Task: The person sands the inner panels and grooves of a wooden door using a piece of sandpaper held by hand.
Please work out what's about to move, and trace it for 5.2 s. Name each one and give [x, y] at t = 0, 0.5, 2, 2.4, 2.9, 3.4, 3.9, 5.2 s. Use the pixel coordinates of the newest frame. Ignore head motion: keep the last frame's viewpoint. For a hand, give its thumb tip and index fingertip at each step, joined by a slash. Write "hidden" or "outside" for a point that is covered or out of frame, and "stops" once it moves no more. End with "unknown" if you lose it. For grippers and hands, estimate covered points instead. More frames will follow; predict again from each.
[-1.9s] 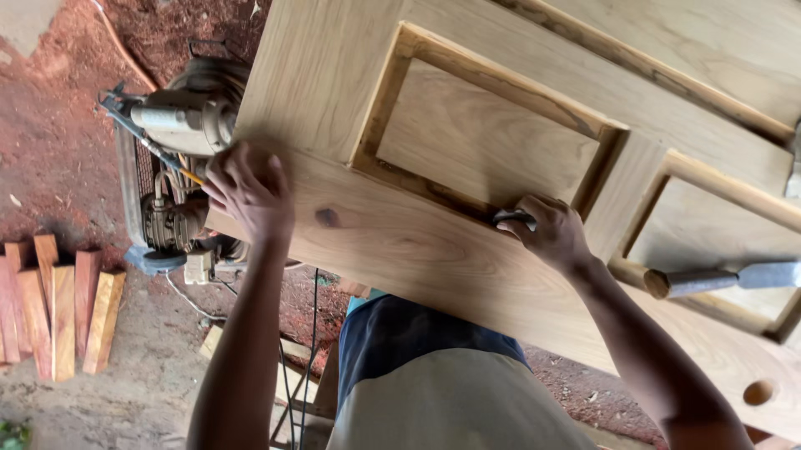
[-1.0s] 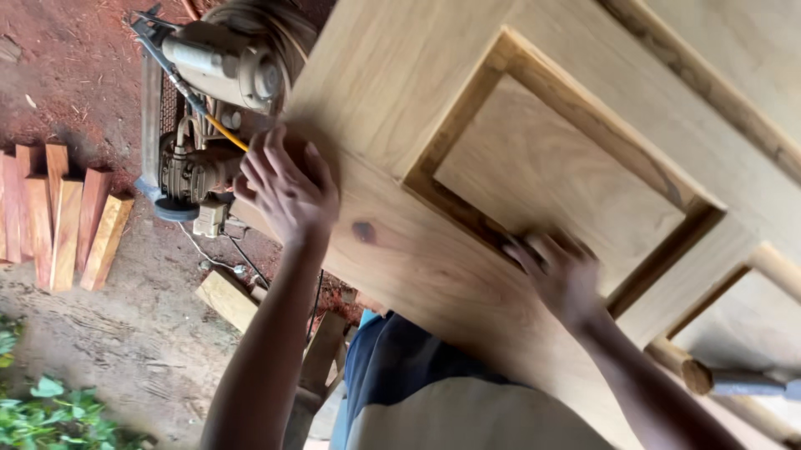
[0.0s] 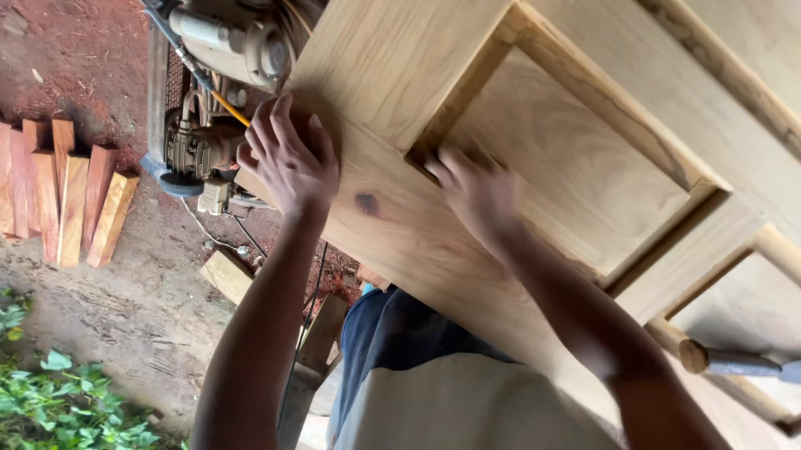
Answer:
flat folded gray sandpaper: [432, 162] [546, 165] [503, 224] [515, 238] [473, 202] [424, 160] [463, 192] [514, 236]
right hand: [426, 161]/[446, 166] [536, 170]/[556, 145] [522, 237]/[505, 221] [530, 250]/[520, 237] [483, 220]/[475, 200] [447, 174]/[424, 162] [494, 203]/[467, 189] [541, 248]/[519, 235]

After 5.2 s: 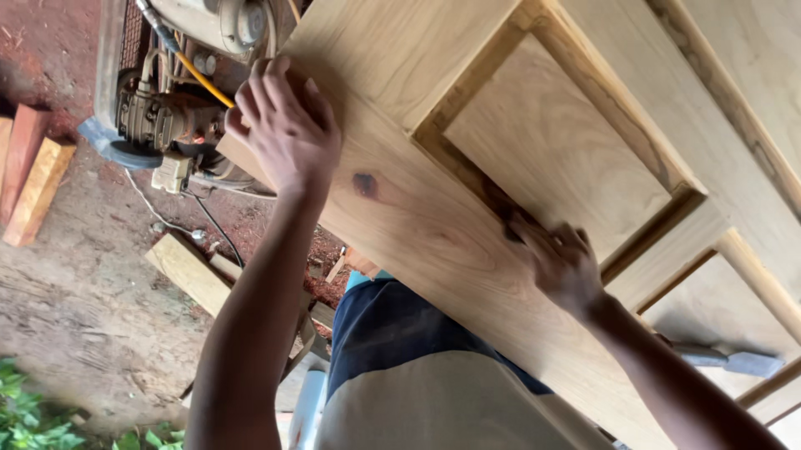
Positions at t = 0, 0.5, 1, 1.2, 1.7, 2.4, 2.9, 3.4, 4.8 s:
flat folded gray sandpaper: [512, 224] [495, 201] [427, 139] [566, 141] [545, 229] [472, 159] [522, 210] [435, 134] [572, 122]
left hand: [309, 82]/[284, 57] [309, 79]/[285, 54] [309, 81]/[284, 56] [311, 85]/[287, 59] [309, 80]/[290, 62] [314, 81]/[291, 56] [314, 84]/[293, 61] [313, 82]/[293, 63] [396, 156]/[402, 113]
right hand: [537, 237]/[519, 223] [502, 217]/[499, 203] [458, 158]/[432, 140] [567, 146]/[580, 145] [526, 227]/[545, 224] [459, 155]/[489, 168] [499, 204]/[535, 218] [418, 136]/[460, 140] [586, 125]/[593, 143]

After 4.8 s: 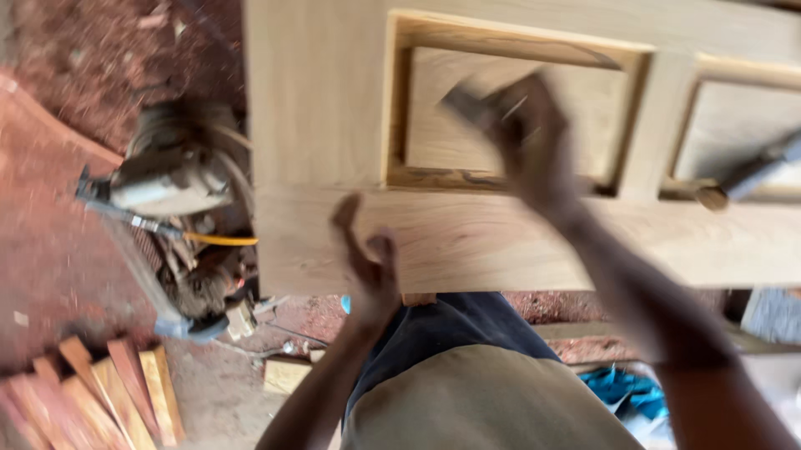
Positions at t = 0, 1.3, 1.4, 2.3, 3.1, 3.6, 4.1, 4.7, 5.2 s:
flat folded gray sandpaper: [473, 108] [566, 182] [513, 177] [527, 162] [574, 97] stops
wide chisel with wooden handle: [773, 160] [773, 160] [773, 160] [773, 160] [760, 143] [686, 210] [598, 208] [478, 171] [508, 174]
left hand: [374, 233]/[355, 199] [567, 182]/[567, 173] [532, 176]/[512, 165] [548, 173]/[539, 152] [743, 164]/[737, 145] [673, 216]/[711, 204] [582, 230]/[615, 201] [493, 211]/[470, 179] [515, 189]/[524, 160]
right hand: [482, 108]/[498, 114] [760, 215]/[765, 211] [760, 214]/[772, 211] [765, 214]/[773, 214] [750, 209]/[753, 214] [778, 212]/[772, 199] [795, 188]/[779, 185] [740, 196]/[733, 195] [724, 195]/[729, 199]

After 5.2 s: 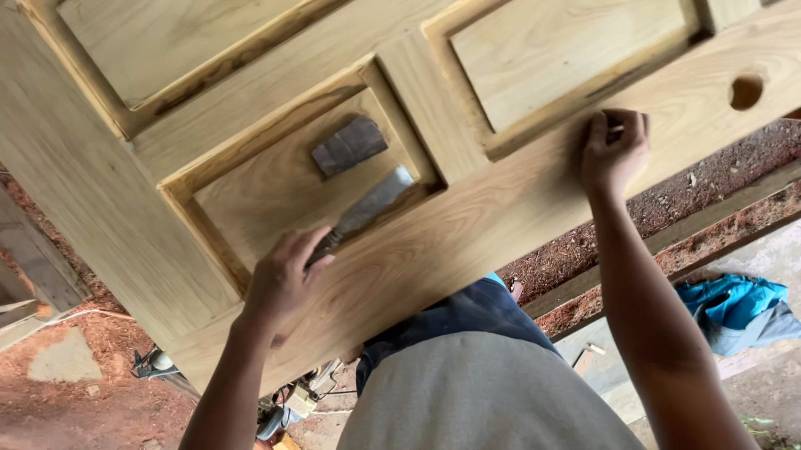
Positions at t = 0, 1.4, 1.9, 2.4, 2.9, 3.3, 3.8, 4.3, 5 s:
flat folded gray sandpaper: [349, 146] [349, 146] [349, 146] [349, 146] [349, 146] [349, 146] [377, 211] [434, 185] [397, 196]
wide chisel with wooden handle: [335, 236] [361, 225] [361, 225] [364, 223] [313, 72] [266, 53] stops
left hand: [327, 258]/[326, 229] [351, 238]/[352, 208] [349, 238]/[354, 209] [350, 236]/[355, 204] [308, 90]/[299, 50] [301, 68]/[286, 44] [383, 202]/[360, 214] [438, 181]/[416, 182] [408, 189]/[377, 205]

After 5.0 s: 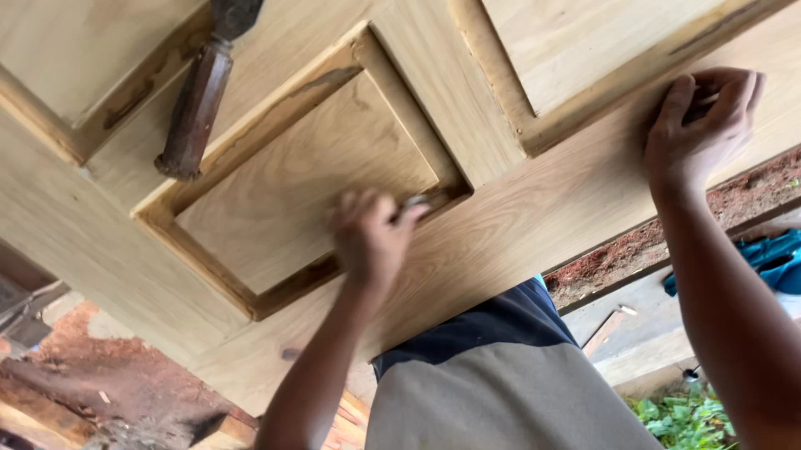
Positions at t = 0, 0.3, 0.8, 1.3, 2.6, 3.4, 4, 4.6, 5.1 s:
flat folded gray sandpaper: [412, 206] [402, 208] [447, 175] [408, 205] [444, 188] [401, 205] [441, 179] [519, 146] [626, 39]
left hand: [424, 202]/[388, 226] [420, 204]/[381, 226] [462, 183]/[428, 191] [424, 202]/[385, 230] [452, 188]/[419, 204] [413, 209]/[379, 223] [452, 194]/[420, 196] [537, 142]/[520, 151] [564, 252]/[552, 237]
right hand: [691, 82]/[699, 89] [693, 85]/[704, 91] [692, 83]/[704, 93] [689, 84]/[700, 92] [692, 83]/[700, 93] [689, 78]/[695, 88] [695, 77]/[702, 86] [659, 75]/[667, 77] outside

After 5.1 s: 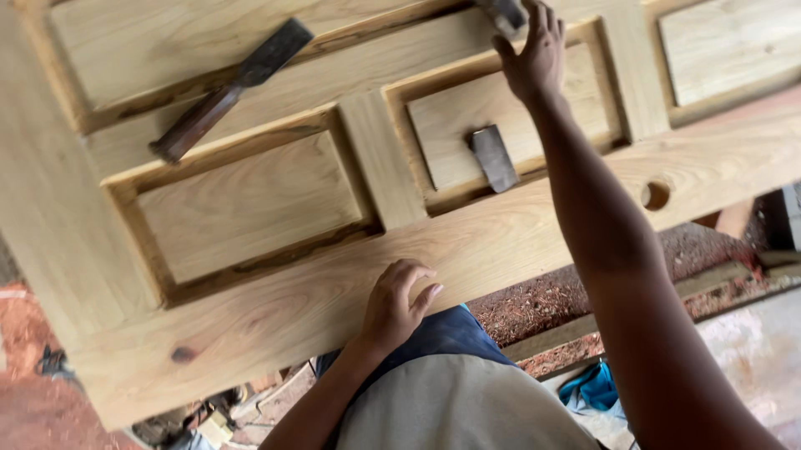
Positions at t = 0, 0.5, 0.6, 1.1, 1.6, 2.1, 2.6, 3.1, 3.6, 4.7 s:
narrow folded worn sandpaper: [503, 14] [403, 186] [393, 214] [354, 243] [315, 253] [315, 245] [370, 223] [330, 239] [333, 234] [361, 224]
left hand: [440, 285]/[434, 274] [397, 233]/[396, 180] [400, 230]/[388, 192] [375, 256]/[350, 236] [311, 272]/[325, 251] [321, 262]/[329, 243] [373, 239]/[375, 225] [322, 249]/[334, 238] [316, 241]/[339, 228] [362, 234]/[371, 224]
right hand: [497, 42]/[521, 5] [429, 176]/[413, 174] [412, 187]/[409, 214] [419, 217]/[414, 201] [544, 184]/[541, 182] [540, 183]/[542, 185] stops

